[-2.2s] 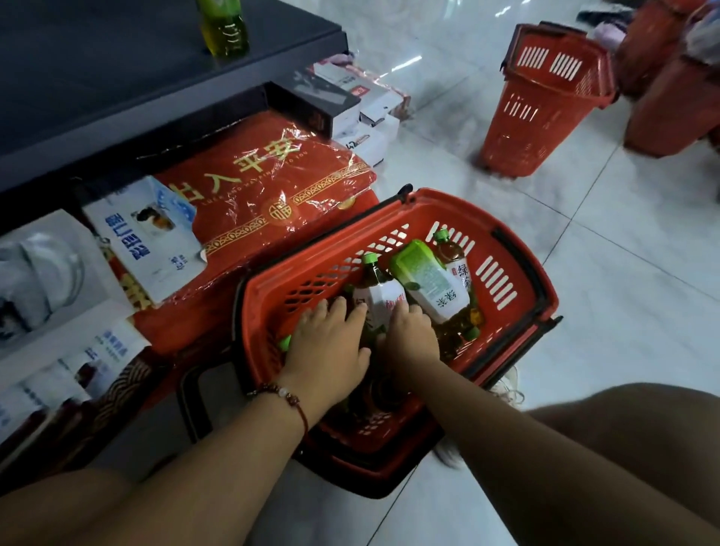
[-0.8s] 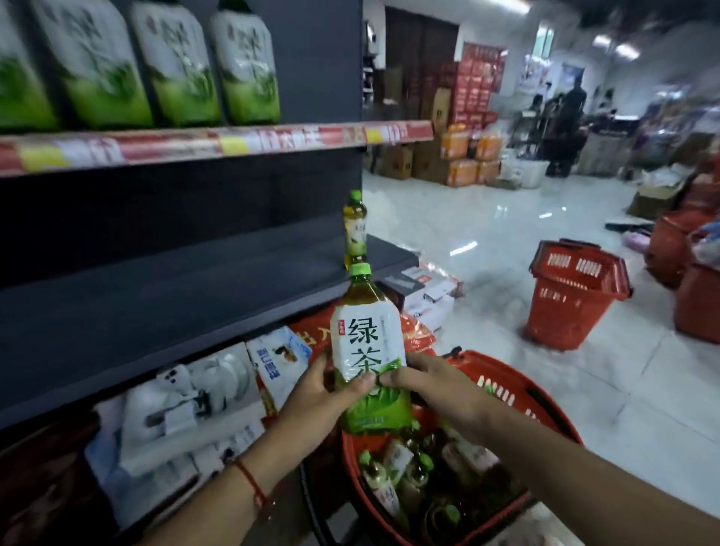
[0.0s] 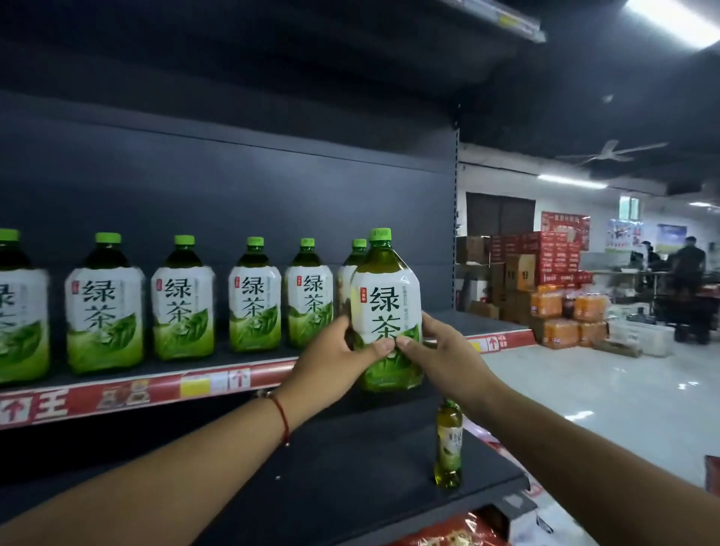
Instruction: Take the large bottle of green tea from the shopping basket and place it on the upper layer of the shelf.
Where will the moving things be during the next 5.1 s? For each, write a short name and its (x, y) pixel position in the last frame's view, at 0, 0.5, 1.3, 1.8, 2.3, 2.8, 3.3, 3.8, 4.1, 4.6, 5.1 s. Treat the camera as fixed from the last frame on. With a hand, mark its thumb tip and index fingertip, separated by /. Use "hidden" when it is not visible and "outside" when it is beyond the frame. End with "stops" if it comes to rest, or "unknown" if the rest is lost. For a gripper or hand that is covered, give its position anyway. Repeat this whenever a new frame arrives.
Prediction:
large green tea bottle: (385, 313) (411, 291) (401, 291) stops
left hand: (392, 339)/(380, 315) (411, 310)/(393, 280) (423, 370)/(420, 336) outside outside outside outside outside outside outside/(37, 516) outside
right hand: (399, 333)/(390, 310) (424, 310)/(416, 304) (429, 356)/(425, 319) outside outside outside outside outside outside outside/(122, 513) outside

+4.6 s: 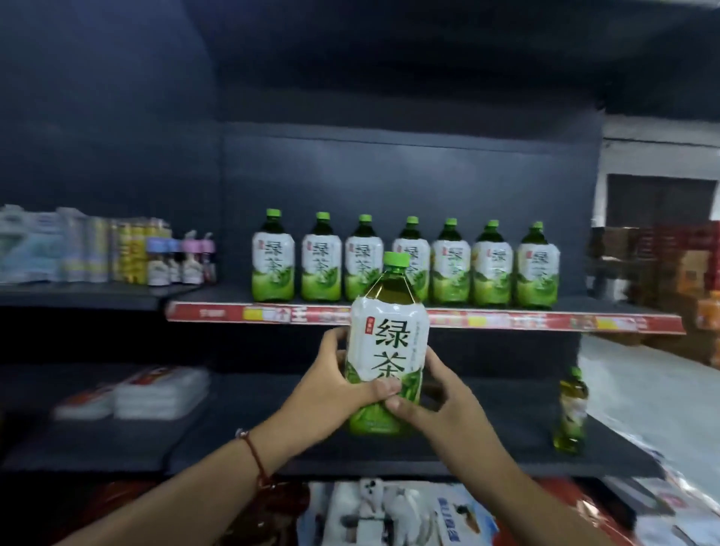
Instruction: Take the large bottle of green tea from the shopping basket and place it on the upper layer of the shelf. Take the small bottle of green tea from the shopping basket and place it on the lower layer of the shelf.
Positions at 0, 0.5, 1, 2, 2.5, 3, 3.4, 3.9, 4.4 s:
large green tea bottle: (386, 344) (217, 252) (211, 254) (233, 269) hidden hidden hidden hidden hidden
left hand: (399, 388)/(364, 331) (229, 280)/(225, 263) (219, 273)/(215, 260) (354, 470)/(351, 425) outside outside outside outside outside
right hand: (383, 399)/(402, 335) (227, 286)/(245, 249) (202, 288)/(235, 259) (387, 501)/(381, 441) outside outside outside outside outside

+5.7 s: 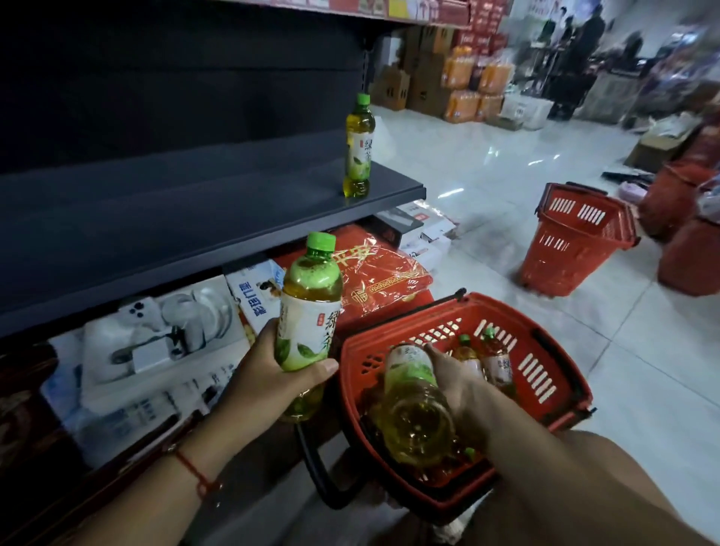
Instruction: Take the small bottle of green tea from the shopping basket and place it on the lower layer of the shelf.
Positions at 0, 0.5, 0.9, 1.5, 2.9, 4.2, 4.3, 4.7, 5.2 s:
small green tea bottle: (307, 326) (263, 331) (257, 331) (261, 293) (248, 243) (285, 159) (285, 157) (285, 174) (285, 174)
small green tea bottle: (412, 400) (397, 358) (377, 352) (358, 320) (320, 156) stops
left hand: (338, 365)/(313, 321) (297, 364)/(275, 325) (288, 359)/(275, 329) (299, 306)/(280, 286) (269, 238)/(261, 239) (269, 259)/(249, 222) (271, 262)/(251, 222) (297, 278)/(283, 245) (406, 360)/(401, 320)
right hand: (415, 333)/(382, 375) (373, 352)/(352, 376) (375, 313)/(349, 344) (341, 358)/(350, 311) (290, 188)/(301, 182) (272, 198)/(286, 180) (272, 195)/(286, 179) (294, 239)/(299, 197) (449, 386)/(444, 343)

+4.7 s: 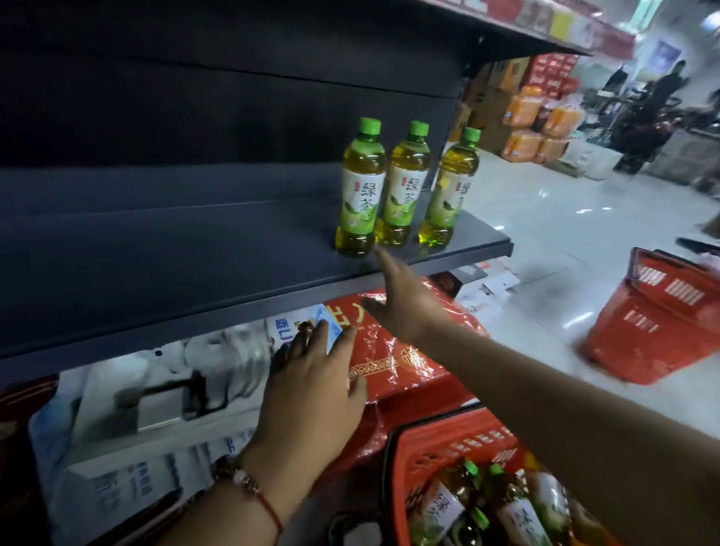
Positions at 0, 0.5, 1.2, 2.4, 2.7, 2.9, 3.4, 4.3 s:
small green tea bottle: (518, 512) (518, 512) (518, 512) (514, 446) (501, 428) (507, 425) (520, 415) (354, 415)
small green tea bottle: (591, 499) (591, 499) (591, 499) (591, 499) (591, 499) (590, 495) (568, 481) (469, 417)
left hand: (368, 367)/(353, 313) (505, 514)/(496, 442) (526, 537)/(526, 474) (604, 495)/(541, 463) (564, 457)/(531, 434) (568, 459)/(538, 431) (580, 448)/(546, 419) (417, 429)/(383, 398)
right hand: (363, 300)/(376, 246) (547, 545)/(537, 470) outside (549, 507)/(545, 474) (588, 472)/(617, 451) (583, 501)/(617, 472) (560, 494)/(581, 475) (437, 433)/(449, 408)

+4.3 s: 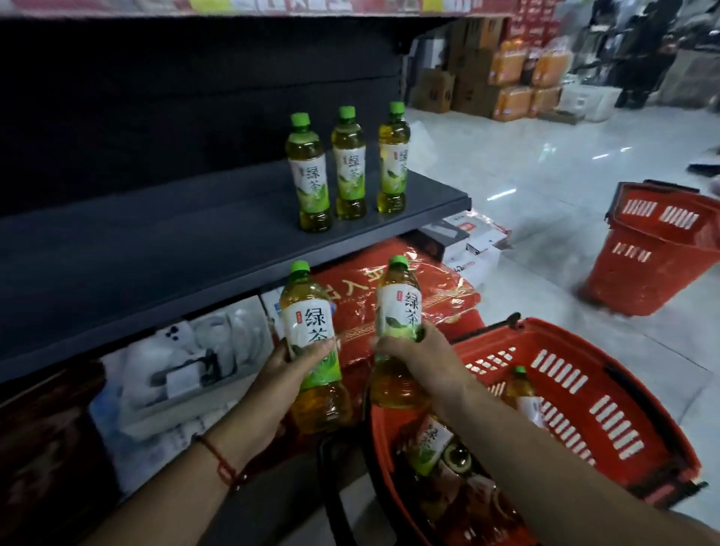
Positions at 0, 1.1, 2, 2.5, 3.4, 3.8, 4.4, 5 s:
small green tea bottle: (313, 347) (183, 289) (191, 282) (209, 312) (223, 192) (224, 201) stops
small green tea bottle: (397, 332) (265, 202) (268, 188) stops
left hand: (344, 339)/(331, 330) (211, 284)/(195, 281) (215, 276)/(210, 279) (239, 325)/(228, 302) (191, 307)/(176, 265) (221, 325)/(214, 283) (408, 439)/(414, 381) (432, 428)/(437, 380)
right hand: (368, 345)/(386, 330) (246, 233)/(270, 202) (220, 278)/(225, 268) (212, 374)/(225, 337) (210, 238)/(233, 217) (219, 255)/(235, 221) (429, 427)/(420, 366) (470, 446)/(472, 396)

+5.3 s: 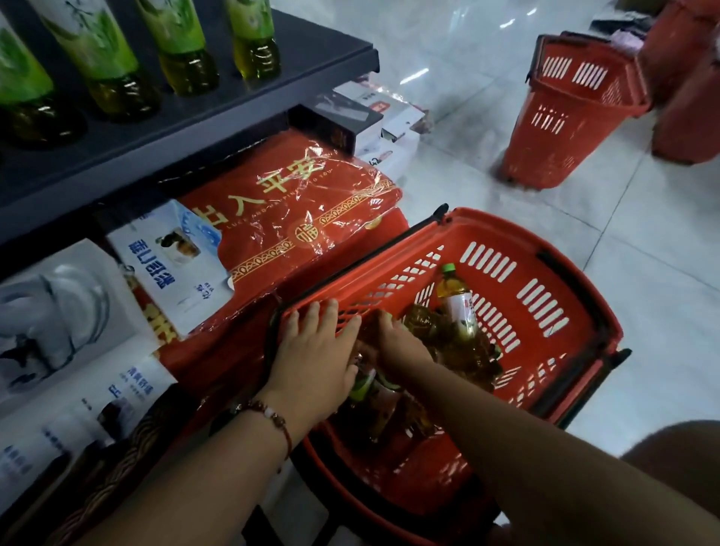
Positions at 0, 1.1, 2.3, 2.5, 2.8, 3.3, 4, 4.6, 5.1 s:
small green tea bottle: (364, 366) (451, 356) (386, 251) (374, 242) (329, 269) outside hidden hidden hidden
small green tea bottle: (458, 305) (458, 305) (455, 299) (448, 298) (433, 290) (324, 328) (48, 520) outside outside
left hand: (358, 355)/(359, 302) (447, 380)/(426, 325) (400, 299)/(380, 294) (396, 287)/(373, 288) (370, 300)/(356, 301) (154, 377)/(209, 320) outside outside outside
right hand: (360, 343)/(381, 304) (430, 232)/(436, 216) (445, 301)/(458, 319) (434, 307)/(453, 319) (414, 275)/(416, 292) (287, 307)/(312, 296) outside/(111, 445) outside outside

